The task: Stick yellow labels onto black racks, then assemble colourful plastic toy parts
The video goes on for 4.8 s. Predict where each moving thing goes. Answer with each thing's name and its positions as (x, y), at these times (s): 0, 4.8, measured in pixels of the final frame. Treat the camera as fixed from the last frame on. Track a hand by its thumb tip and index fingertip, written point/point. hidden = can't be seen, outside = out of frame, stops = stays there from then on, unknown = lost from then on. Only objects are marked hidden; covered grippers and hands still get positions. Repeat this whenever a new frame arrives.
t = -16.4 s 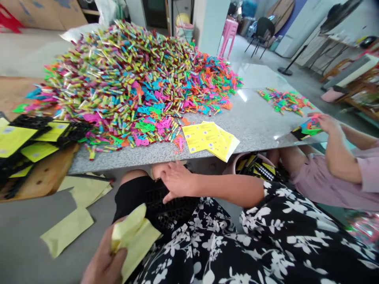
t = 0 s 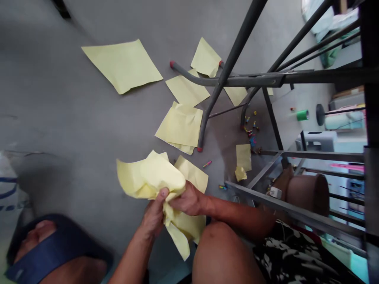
left hand: (166, 186)/(173, 186) (173, 197)/(169, 190)

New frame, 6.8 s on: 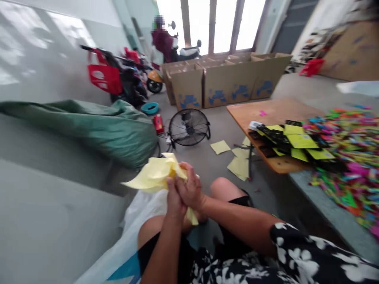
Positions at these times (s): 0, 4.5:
bunch of yellow backing papers: (161, 175) (199, 158)
left hand: (172, 176)/(182, 171) (199, 152)/(199, 155)
right hand: (180, 178)/(182, 165) (208, 155)/(208, 155)

